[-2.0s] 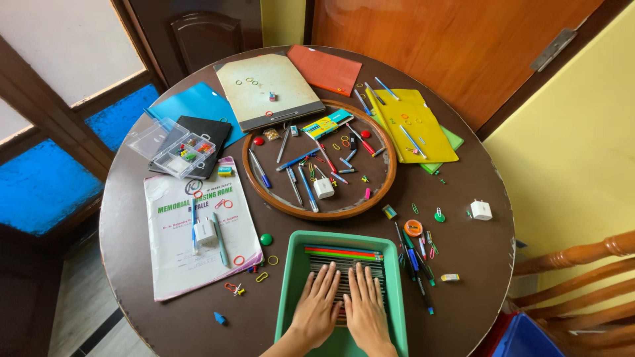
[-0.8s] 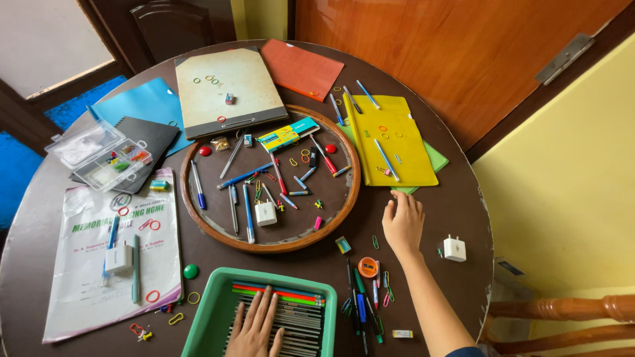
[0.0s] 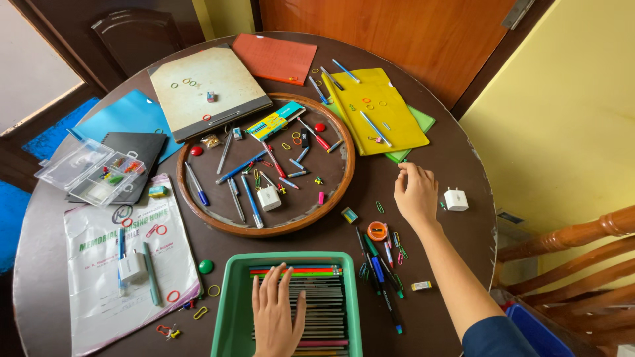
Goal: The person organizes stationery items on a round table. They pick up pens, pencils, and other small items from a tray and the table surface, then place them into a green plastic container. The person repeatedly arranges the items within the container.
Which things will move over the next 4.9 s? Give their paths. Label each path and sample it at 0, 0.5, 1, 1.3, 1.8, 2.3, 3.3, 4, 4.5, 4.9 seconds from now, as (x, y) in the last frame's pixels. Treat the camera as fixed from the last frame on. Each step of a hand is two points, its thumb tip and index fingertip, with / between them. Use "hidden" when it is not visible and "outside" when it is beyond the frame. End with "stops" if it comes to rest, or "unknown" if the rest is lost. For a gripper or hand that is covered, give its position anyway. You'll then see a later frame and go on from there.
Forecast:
translucent blue pen with clear cap: (375, 129) (375, 129) (377, 127) (362, 109) (354, 116) (349, 132) outside outside outside outside
translucent blue pen with clear cap: (346, 71) (346, 71) (346, 71) (346, 71) (346, 71) (363, 66) (345, 255) (354, 340) outside outside
left hand: (300, 293)/(287, 268) (355, 150)/(352, 146) (363, 127)/(362, 129) (369, 115)/(361, 116) (354, 123)/(352, 125) (342, 123)/(343, 129) outside outside outside outside
right hand: (400, 178)/(401, 168) (383, 126)/(386, 123) (370, 119)/(375, 118) (361, 100)/(362, 102) (361, 90)/(357, 76) (373, 84)/(372, 75) (386, 251)/(391, 249) (387, 339)/(380, 331) outside outside

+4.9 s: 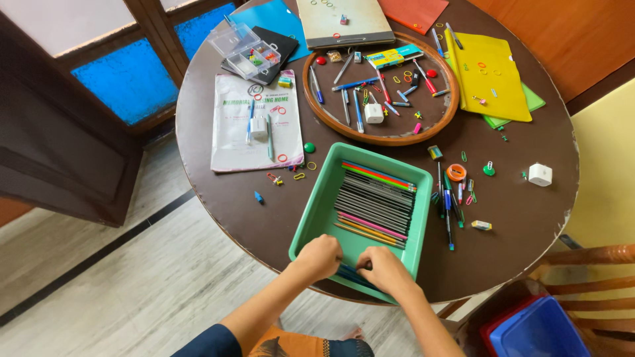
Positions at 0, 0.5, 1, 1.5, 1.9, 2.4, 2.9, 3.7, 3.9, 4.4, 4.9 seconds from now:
translucent blue pen with clear cap: (250, 120) (250, 120) (250, 120) (250, 119) (240, 105) (317, 150) (357, 245) (358, 265) stops
pale grey-green pen: (270, 137) (270, 137) (270, 137) (270, 137) (270, 137) (270, 137) (270, 137) (270, 137) (270, 137) (267, 129) (307, 133)
left hand: (333, 260)/(336, 262) (333, 212)/(335, 206) (257, 143)/(253, 140) (250, 134)/(237, 132) (234, 122)/(229, 125) (275, 148)/(283, 144) (331, 229)/(332, 230) (324, 194)/(322, 194) (284, 145)/(281, 146) (268, 139)/(260, 142) (284, 142)/(284, 144)
right hand: (360, 273)/(359, 267) (349, 222)/(348, 218) (293, 153)/(293, 153) (254, 131)/(256, 131) (259, 123)/(261, 124) (326, 144)/(331, 141) (373, 249)/(373, 242) (350, 204)/(351, 202) (309, 162)/(311, 161) (285, 143)/(287, 146) (304, 122)/(318, 119)

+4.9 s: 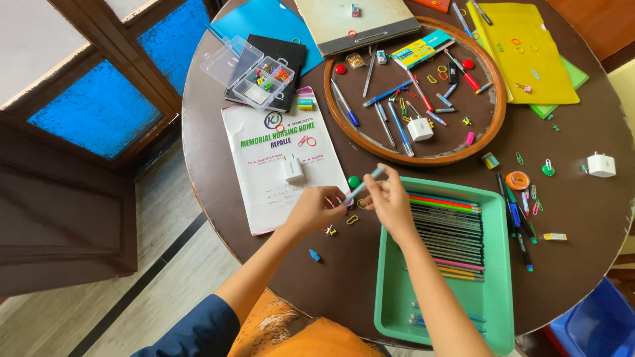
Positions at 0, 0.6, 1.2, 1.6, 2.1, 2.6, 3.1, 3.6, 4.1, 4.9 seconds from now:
pale grey-green pen: (363, 185) (433, 261) (436, 276) stops
bright blue pen with silver cap: (401, 129) (401, 129) (401, 129) (401, 129) (401, 129) (396, 117) (399, 115) (453, 207) (457, 287) (460, 293)
left hand: (344, 207)/(341, 205) (412, 262)/(415, 253) (420, 277)/(420, 275) (427, 279)/(426, 272) (404, 190)/(402, 189) (374, 151)/(372, 149) (398, 135)/(396, 132) (426, 212)/(431, 205) (432, 287)/(433, 281) (423, 238)/(419, 236)
right hand: (365, 180)/(374, 168) (462, 271)/(460, 263) (474, 283)/(472, 283) (474, 278)/(473, 277) (432, 167)/(433, 170) (401, 142)/(408, 143) (405, 148)/(406, 148) (469, 207)/(477, 184) (473, 293)/(476, 288) (464, 243)/(466, 241)

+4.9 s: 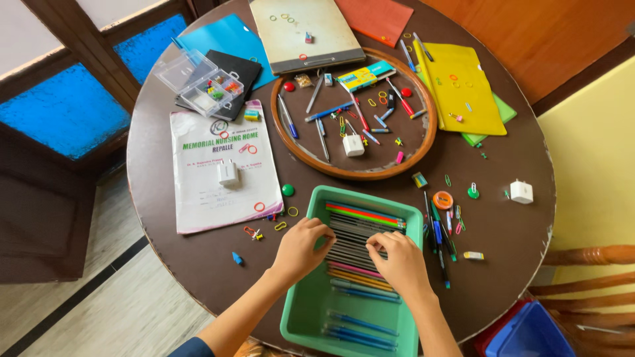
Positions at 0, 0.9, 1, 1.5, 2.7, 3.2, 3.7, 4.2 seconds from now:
bright blue pen with silver cap: (329, 111) (329, 111) (329, 111) (326, 105) (342, 242) (354, 304) (355, 302) (367, 295)
left hand: (332, 242)/(329, 240) (297, 161)/(306, 141) (297, 161)/(306, 142) (298, 161)/(307, 142) (345, 245)/(347, 239) (339, 301)/(341, 292) (349, 276)/(351, 256) (372, 254)/(366, 220)
right hand: (370, 248)/(372, 247) (310, 114)/(307, 98) (309, 113)/(305, 100) (305, 115)/(303, 110) (353, 254)/(347, 240) (364, 305)/(365, 300) (364, 305)/(365, 301) (387, 241)/(388, 240)

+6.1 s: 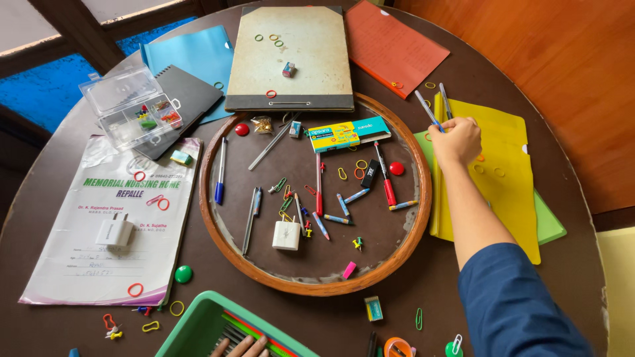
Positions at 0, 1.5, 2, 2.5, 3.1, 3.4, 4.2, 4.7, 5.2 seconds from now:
grey ballpoint pen with blue cap: (430, 112) outside outside outside outside stops
grey ballpoint pen with black cap: (446, 102) (446, 102) (446, 102) (446, 102) (446, 102) (446, 102) (446, 102) (434, 107) (474, 142)
left hand: outside/(265, 344) outside outside outside outside/(289, 332) (357, 289)/(344, 239) (351, 293)/(355, 231) stops
right hand: (434, 129)/(444, 132) outside outside outside outside (436, 274)/(438, 273) (452, 142)/(454, 136) (430, 132)/(430, 125) (474, 148)/(475, 144)

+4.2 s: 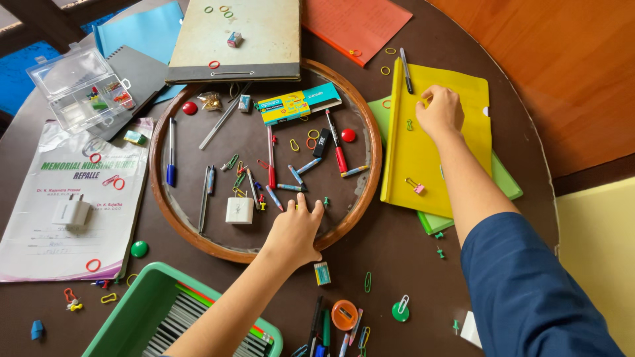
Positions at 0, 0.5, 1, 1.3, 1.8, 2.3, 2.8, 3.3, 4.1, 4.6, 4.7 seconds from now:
grey ballpoint pen with black cap: (406, 70) (405, 69) (438, 102) (445, 141) outside outside outside outside outside stops
left hand: (315, 261)/(318, 200) (316, 262)/(318, 200) (320, 263)/(322, 200) (318, 263)/(321, 199) (290, 303)/(298, 250) outside outside outside outside outside outside
right hand: (421, 105)/(424, 99) (403, 97)/(404, 90) (440, 109)/(442, 104) (453, 144)/(455, 143) (348, 315)/(353, 308) outside outside outside outside outside outside

